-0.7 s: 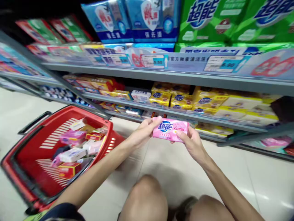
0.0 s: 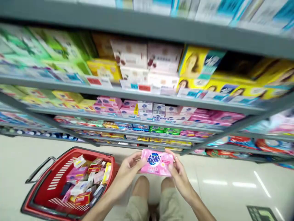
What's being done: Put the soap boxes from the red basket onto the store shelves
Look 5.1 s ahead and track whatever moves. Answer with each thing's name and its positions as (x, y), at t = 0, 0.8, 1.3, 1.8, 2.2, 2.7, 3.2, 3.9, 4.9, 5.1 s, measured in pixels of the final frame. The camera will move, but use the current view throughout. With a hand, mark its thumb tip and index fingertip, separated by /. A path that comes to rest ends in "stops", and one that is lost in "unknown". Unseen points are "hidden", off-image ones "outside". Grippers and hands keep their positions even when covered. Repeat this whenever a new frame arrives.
pink wrapped soap bar: (157, 163) hidden hidden (288, 209) (212, 174) (195, 170) (228, 158) (224, 168) (228, 145) (224, 147)

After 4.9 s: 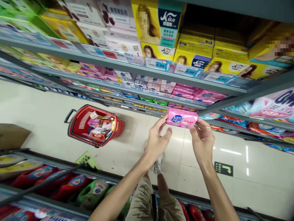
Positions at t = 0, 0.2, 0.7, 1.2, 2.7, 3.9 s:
pink wrapped soap bar: (182, 118) (177, 120) (170, 115) (181, 103) (183, 98) (186, 91)
left hand: (172, 127)/(172, 114) (166, 130)/(166, 115) (159, 127)/(156, 109) (173, 114)/(174, 97) (172, 111)/(174, 94) (182, 102)/(179, 84)
right hand: (191, 125)/(196, 118) (185, 127)/(191, 118) (176, 123)/(182, 111) (187, 111)/(197, 99) (186, 107)/(195, 97) (190, 97)/(202, 88)

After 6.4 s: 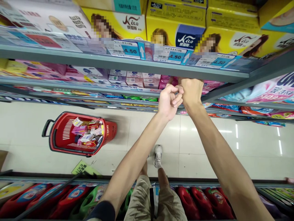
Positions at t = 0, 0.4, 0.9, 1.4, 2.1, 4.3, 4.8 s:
left hand: (178, 87)/(172, 91) (174, 89)/(173, 91) (167, 94)/(167, 89) (166, 90)/(162, 86) (169, 95)/(169, 91) unknown
right hand: (182, 78)/(177, 83) (181, 89)/(174, 80) (189, 99)/(185, 94) (178, 92)/(176, 86) (184, 96)/(185, 94) unknown

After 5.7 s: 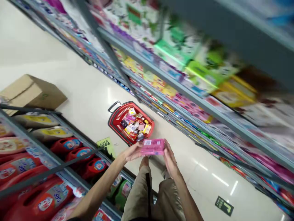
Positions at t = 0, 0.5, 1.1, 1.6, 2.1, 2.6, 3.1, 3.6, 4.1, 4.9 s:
pink wrapped soap bar: (153, 147) outside hidden hidden hidden outside outside outside outside (292, 183)
left hand: (144, 146)/(147, 145) outside unknown
right hand: (169, 149)/(165, 142) outside unknown

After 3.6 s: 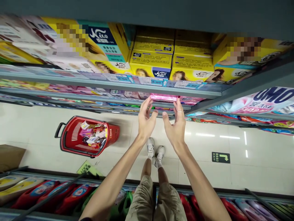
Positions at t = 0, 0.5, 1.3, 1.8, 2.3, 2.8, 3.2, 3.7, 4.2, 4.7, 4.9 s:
left hand: (159, 108)/(153, 97) (159, 108)/(155, 95) (162, 111)/(155, 94) (161, 115)/(153, 99) (166, 112)/(159, 96) (159, 108)/(160, 103) (162, 104)/(161, 102) (162, 104)/(160, 102) (162, 104)/(160, 101) (157, 104)/(154, 98) (154, 98)/(150, 95)
right hand: (165, 113)/(178, 97) (162, 111)/(170, 95) (160, 113)/(169, 97) (166, 115)/(172, 101) (167, 112)/(177, 98) (178, 108)/(177, 105) (177, 105)/(177, 103) (176, 105)/(177, 103) (176, 104)/(178, 102) (184, 107)/(185, 100) (186, 102)/(188, 97)

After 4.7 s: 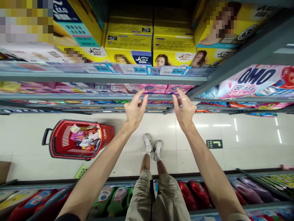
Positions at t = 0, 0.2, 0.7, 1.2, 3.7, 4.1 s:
left hand: (146, 96)/(143, 91) (142, 90)/(139, 88) (145, 88)/(143, 90) (144, 87)/(144, 92) outside/(28, 181) unknown
right hand: (174, 97)/(175, 90) (176, 92)/(177, 87) (175, 88)/(176, 88) (175, 88)/(177, 88) (18, 183)/(50, 165) unknown

